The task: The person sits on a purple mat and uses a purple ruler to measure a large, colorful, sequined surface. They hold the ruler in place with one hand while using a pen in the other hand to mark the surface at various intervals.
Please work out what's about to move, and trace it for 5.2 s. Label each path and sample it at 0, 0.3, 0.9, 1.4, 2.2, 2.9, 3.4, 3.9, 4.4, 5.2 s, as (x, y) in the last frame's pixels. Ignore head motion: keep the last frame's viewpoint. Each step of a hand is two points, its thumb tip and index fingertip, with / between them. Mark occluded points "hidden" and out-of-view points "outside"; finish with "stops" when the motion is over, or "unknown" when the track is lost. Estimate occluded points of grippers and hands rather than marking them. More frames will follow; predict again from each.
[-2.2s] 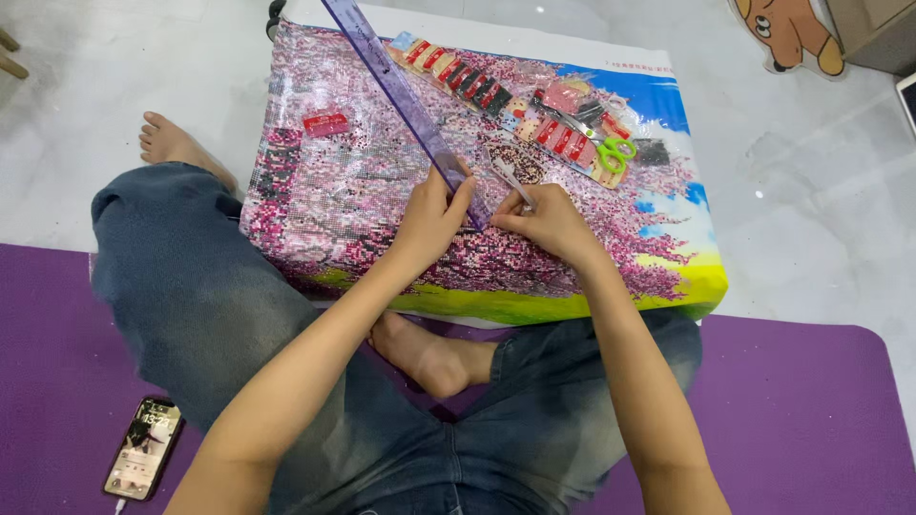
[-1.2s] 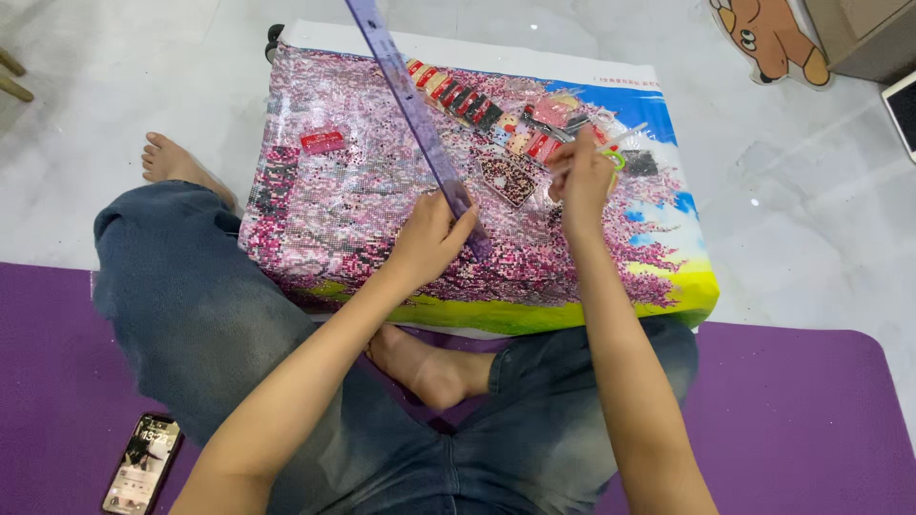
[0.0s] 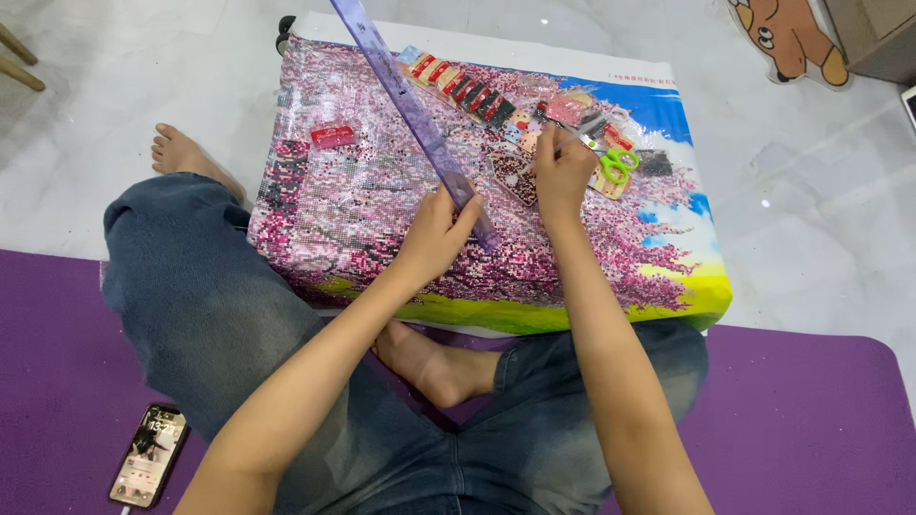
translucent purple ruler: (409, 113) (397, 112) (403, 115) (405, 115) (429, 114) (421, 116) stops
pale pink pen: (570, 134) (567, 169) (544, 185) (549, 185) (551, 182) (544, 181) (544, 182) (536, 180) stops
right hand: (545, 128)/(534, 160) (546, 161)/(521, 208) (512, 185)/(510, 221) (517, 183)/(510, 221) (517, 180)/(511, 217) (512, 180)/(511, 213) (515, 182)/(512, 219) (509, 184)/(510, 220) stops

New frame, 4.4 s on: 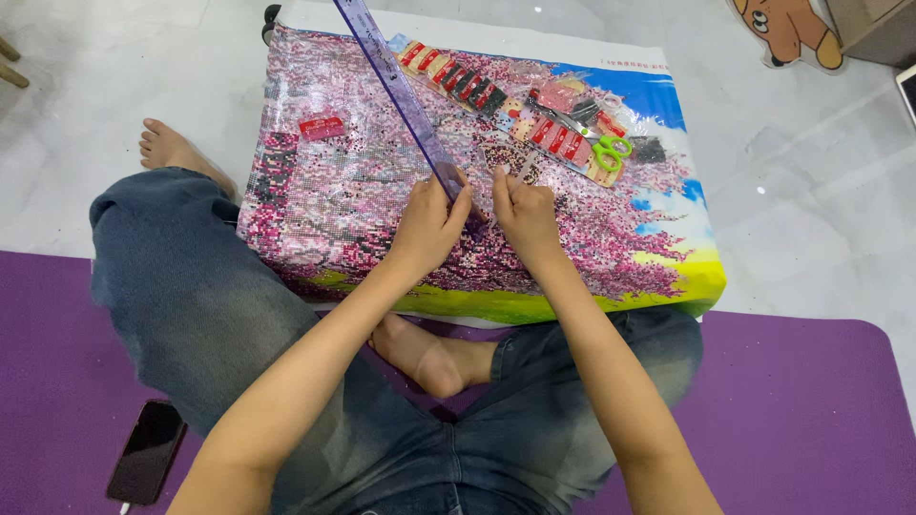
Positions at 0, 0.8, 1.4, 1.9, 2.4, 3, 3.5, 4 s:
pale pink pen: (524, 172) (526, 168) (527, 168) (525, 169) (523, 169) (531, 167) (529, 169) (542, 165)
right hand: (496, 176)/(501, 212) (497, 173)/(497, 212) (499, 172)/(498, 210) (496, 173)/(498, 211) (494, 174)/(497, 211) (503, 166)/(496, 209) (498, 169)/(499, 209) (517, 160)/(506, 204)

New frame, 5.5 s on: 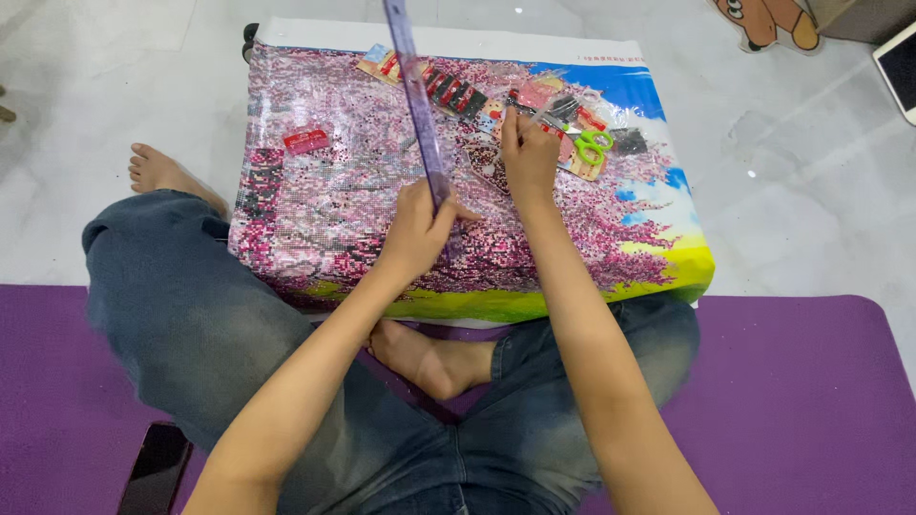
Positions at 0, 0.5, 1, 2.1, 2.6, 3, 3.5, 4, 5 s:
translucent purple ruler: (422, 122) (391, 121) (392, 122) (385, 114) (371, 95) (375, 101) stops
pale pink pen: (534, 119) (532, 120) (522, 122) (521, 116) (558, 133) (529, 166) (519, 169) (526, 165) (529, 168)
left hand: (460, 205)/(459, 211) (442, 183)/(450, 193) (443, 183)/(450, 194) (443, 185)/(445, 191) (452, 185)/(453, 184) (462, 189)/(454, 184) stops
right hand: (507, 112)/(504, 146) (504, 112)/(502, 147) (491, 118)/(498, 153) (488, 120)/(494, 149) (535, 118)/(515, 163) (500, 163)/(491, 206) (489, 171)/(491, 207) (492, 167)/(487, 205) (496, 169)/(490, 210)

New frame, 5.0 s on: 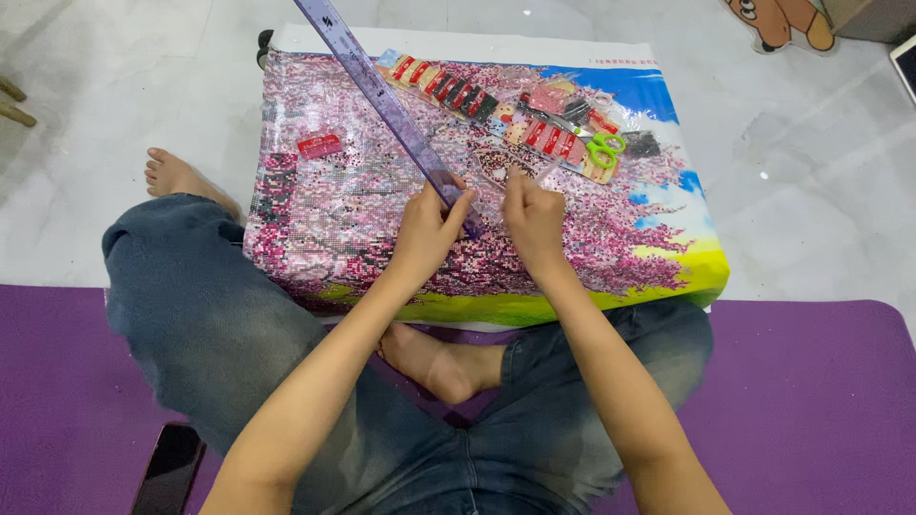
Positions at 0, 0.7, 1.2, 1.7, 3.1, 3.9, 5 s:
translucent purple ruler: (389, 110) (436, 115) (430, 115) (439, 122) (393, 110) (400, 110) (398, 96)
pale pink pen: (541, 175) (585, 173) (554, 114) (544, 119) (552, 178) (539, 182) (559, 111)
left hand: (473, 197)/(468, 193) (480, 213)/(474, 214) (482, 214)/(472, 217) (479, 217)/(473, 224) (468, 194)/(464, 195) stops
right hand: (508, 175)/(501, 216) (573, 151)/(542, 178) (521, 109)/(518, 148) (514, 120)/(519, 152) (530, 165)/(509, 206) (512, 182)/(504, 217) (527, 107)/(516, 145)

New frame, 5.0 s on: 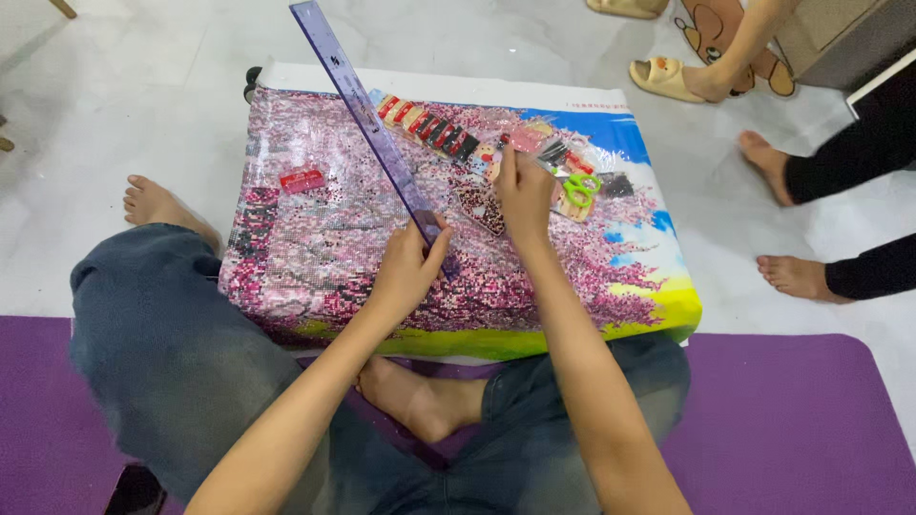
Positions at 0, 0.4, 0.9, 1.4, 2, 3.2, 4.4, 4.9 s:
translucent purple ruler: (378, 139) (382, 148) (381, 145) (384, 146) (380, 147) (380, 157) (386, 164) (377, 158)
pale pink pen: (534, 154) (523, 156) (521, 157) (503, 159) (537, 163) (510, 224) (510, 226) (535, 229)
right hand: (503, 150)/(493, 185) (491, 158)/(492, 189) (487, 158)/(491, 187) (475, 162)/(484, 184) (521, 152)/(501, 182) (483, 223)/(480, 254) (483, 224)/(480, 253) (516, 217)/(493, 248)

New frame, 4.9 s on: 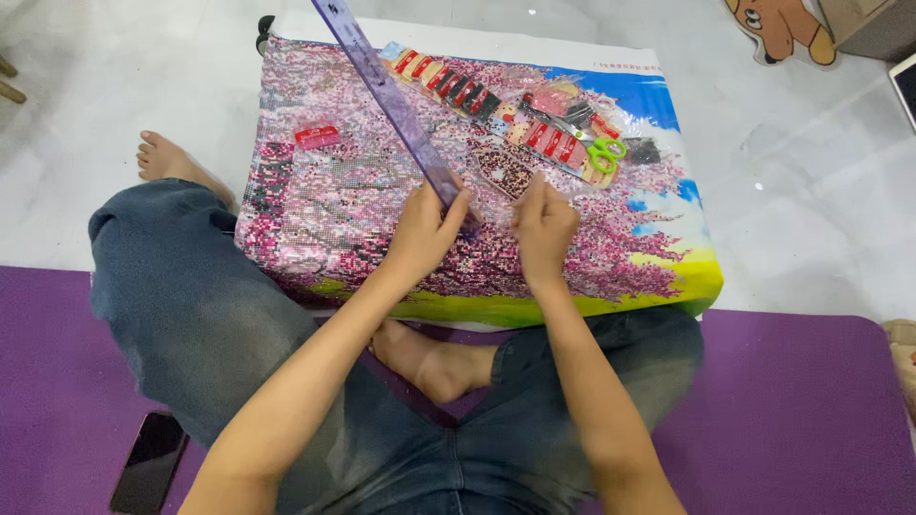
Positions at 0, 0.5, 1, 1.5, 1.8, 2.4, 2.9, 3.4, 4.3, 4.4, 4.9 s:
translucent purple ruler: (396, 110) (432, 109) (389, 109) (385, 106) (384, 105) (388, 109) (401, 101) (414, 103) (400, 106) (401, 105) (383, 94)
pale pink pen: (558, 192) (541, 163) (527, 165) (522, 156) stops
right hand: (539, 178)/(513, 210) (512, 160)/(503, 195) (504, 166)/(498, 201) (495, 165)/(494, 200) (493, 164)/(493, 202) (494, 166)/(494, 206) (501, 162)/(500, 201) (497, 164)/(496, 203) stops

